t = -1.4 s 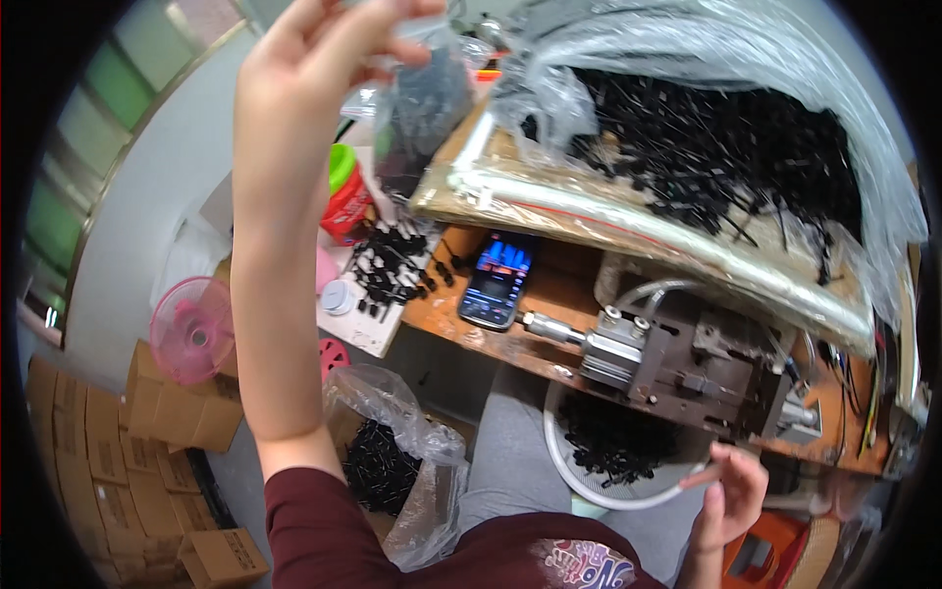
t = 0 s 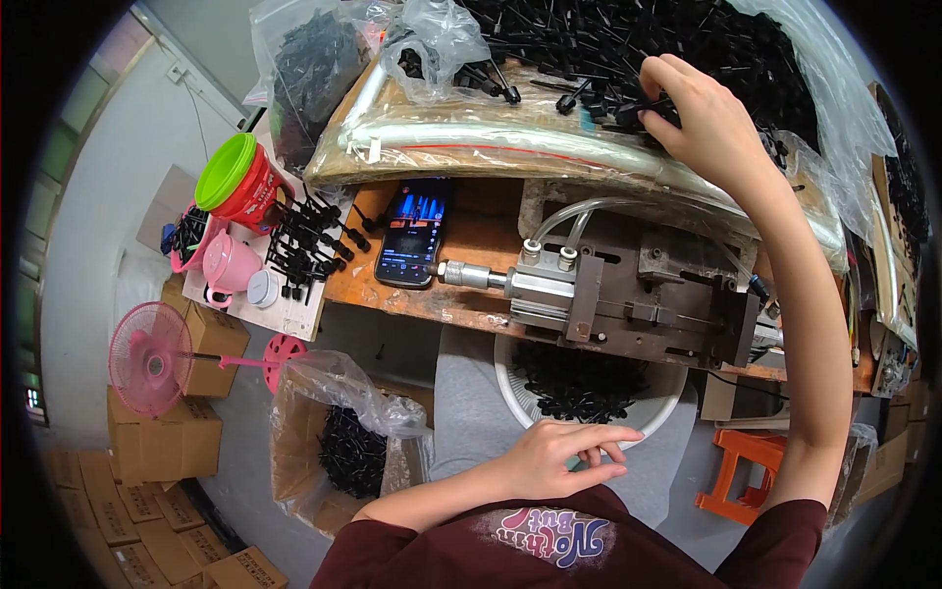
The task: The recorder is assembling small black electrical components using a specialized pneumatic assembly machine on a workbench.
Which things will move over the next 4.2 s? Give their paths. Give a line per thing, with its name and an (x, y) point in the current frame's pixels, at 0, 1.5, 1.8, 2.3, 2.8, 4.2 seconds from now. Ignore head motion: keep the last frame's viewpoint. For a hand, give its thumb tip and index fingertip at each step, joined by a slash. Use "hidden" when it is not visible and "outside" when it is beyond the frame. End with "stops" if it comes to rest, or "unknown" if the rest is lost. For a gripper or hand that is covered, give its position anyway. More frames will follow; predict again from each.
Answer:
bunch of black stemmed components: (655, 112) (766, 123) (775, 128) (796, 174) (697, 375) (762, 366)
black stemmed component: hidden hidden hidden hidden (608, 388) (658, 311)
left hand: (618, 471)/(640, 432) (612, 466)/(635, 450) (617, 472)/(638, 456) (612, 414)/(626, 380) (620, 428)/(646, 387) (639, 387)/(649, 366)
right hand: (647, 107)/(658, 92) (759, 131)/(748, 117) (766, 132)/(759, 119) (791, 180)/(775, 165) (689, 386)/(688, 364) (764, 375)/(765, 360)

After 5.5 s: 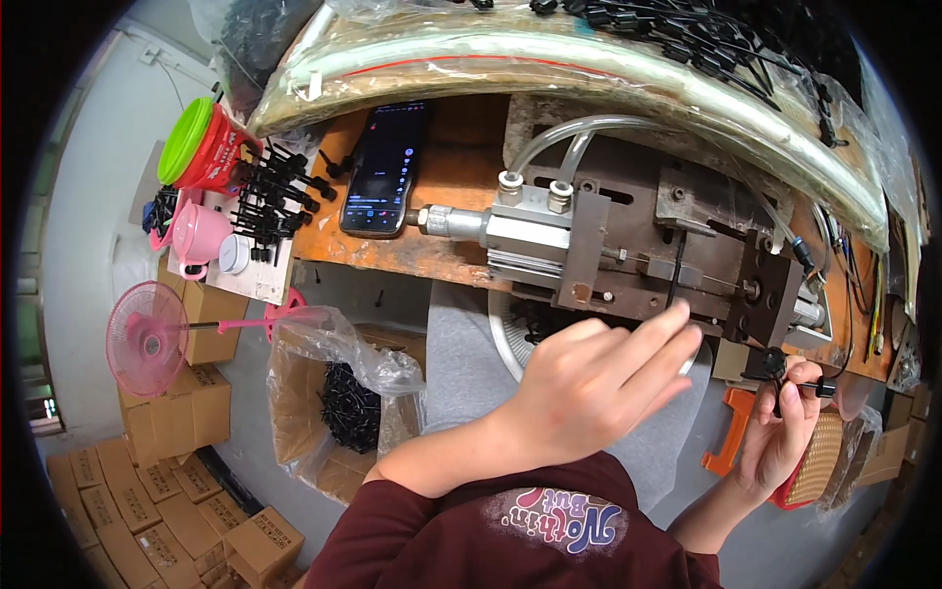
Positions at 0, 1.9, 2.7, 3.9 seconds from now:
bunch of black stemmed components: (783, 377) (722, 414) (762, 373) (757, 388)
left hand: (669, 376)/(676, 340) (603, 497)/(626, 473) (653, 349)/(660, 325) (652, 345)/(665, 320)
right hand: (786, 387)/(792, 372) (710, 419)/(718, 401) (759, 383)/(764, 364) (741, 385)/(759, 375)

